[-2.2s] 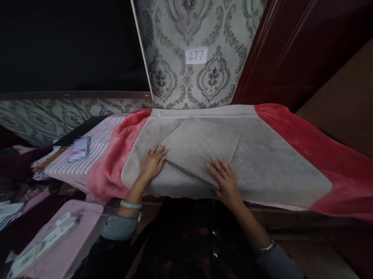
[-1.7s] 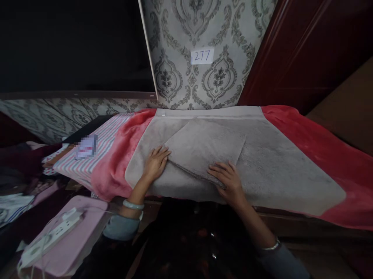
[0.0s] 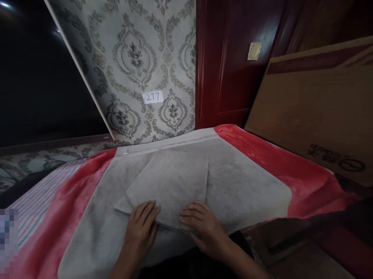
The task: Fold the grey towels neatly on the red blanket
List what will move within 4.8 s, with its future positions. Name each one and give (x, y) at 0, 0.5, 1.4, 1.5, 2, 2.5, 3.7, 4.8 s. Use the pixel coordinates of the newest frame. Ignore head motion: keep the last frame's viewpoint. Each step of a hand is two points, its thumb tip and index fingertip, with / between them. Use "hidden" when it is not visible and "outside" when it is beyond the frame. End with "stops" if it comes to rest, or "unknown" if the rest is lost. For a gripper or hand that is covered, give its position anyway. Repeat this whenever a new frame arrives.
left hand: (151, 220)/(161, 208) (159, 203)/(157, 186) (160, 207)/(157, 191) (160, 206)/(157, 191) (160, 207)/(157, 192) (159, 228)/(160, 204) (169, 178)/(167, 165) (160, 159)/(156, 154)
right hand: (187, 233)/(178, 225) (171, 182)/(170, 167) (175, 177)/(179, 164) (177, 178)/(179, 165) (175, 206)/(169, 191) (202, 209)/(190, 198) (185, 169)/(189, 158) (185, 171)/(187, 162)

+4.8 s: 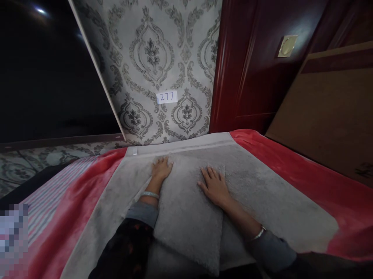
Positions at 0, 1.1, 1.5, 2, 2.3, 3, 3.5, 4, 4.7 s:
left hand: (171, 162)/(167, 156) (166, 172)/(163, 164) (160, 185)/(157, 174) (165, 206)/(162, 189) (154, 214)/(150, 196) (151, 214)/(149, 197) (145, 215)/(142, 200) (144, 215)/(140, 200) (140, 214)/(137, 200)
right hand: (198, 180)/(201, 169) (205, 182)/(209, 170) (203, 191)/(207, 179) (190, 214)/(191, 193) (201, 229)/(197, 205) (172, 245)/(166, 219) (182, 263)/(169, 236) outside/(181, 255) (167, 220)/(163, 200)

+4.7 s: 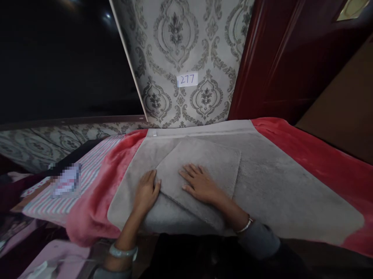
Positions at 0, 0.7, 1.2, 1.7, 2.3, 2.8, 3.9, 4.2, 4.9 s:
left hand: (159, 179)/(157, 170) (151, 179)/(153, 170) (150, 178)/(152, 171) (149, 179)/(151, 171) (162, 182)/(166, 173) (160, 183)/(165, 173) (163, 179)/(166, 171) stops
right hand: (182, 186)/(179, 172) (179, 176)/(174, 162) (165, 194)/(159, 182) (175, 160)/(174, 152) (171, 156)/(169, 148) (179, 146)/(178, 141) (223, 155)/(222, 147) (206, 175)/(204, 160) (229, 214)/(228, 193)

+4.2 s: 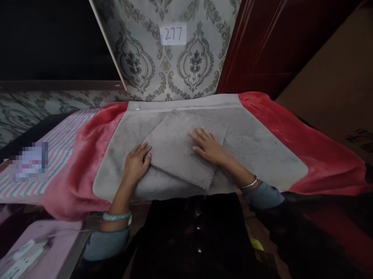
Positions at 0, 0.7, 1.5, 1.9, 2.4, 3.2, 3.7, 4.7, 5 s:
left hand: (149, 155)/(152, 148) (149, 156)/(151, 149) (148, 157)/(152, 149) (144, 156)/(148, 149) (139, 154)/(140, 146) (141, 149)/(138, 143) (140, 148)/(138, 143) (170, 177)/(174, 161) (167, 171)/(173, 158)
right hand: (193, 148)/(190, 135) (213, 179)/(212, 162) (212, 170)/(209, 161) (207, 171)/(205, 163) (203, 172)/(203, 163) (195, 178)/(198, 166) (197, 178)/(201, 175) (218, 164)/(216, 155) (216, 153)/(216, 145)

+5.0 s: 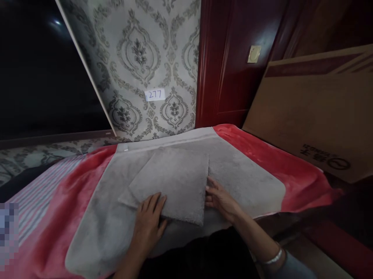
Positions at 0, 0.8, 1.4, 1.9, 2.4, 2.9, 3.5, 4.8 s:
small folded grey towel: (173, 181) (171, 181) (187, 182) stops
left hand: (160, 214)/(165, 197) (144, 205)/(159, 193) (175, 216)/(186, 206) (183, 204)/(185, 190) (190, 209)/(187, 189) (178, 186)/(181, 180) (185, 160)/(180, 154) (158, 180)/(157, 171)

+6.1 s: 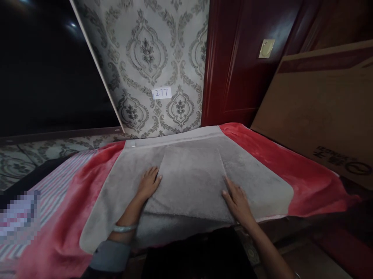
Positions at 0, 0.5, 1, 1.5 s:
left hand: (159, 176)/(159, 169) (159, 176)/(158, 173) (160, 175)/(157, 182) (163, 177)/(159, 181)
right hand: (224, 191)/(223, 177) (220, 178)/(223, 166) (220, 174)/(220, 163) (219, 173)/(219, 163)

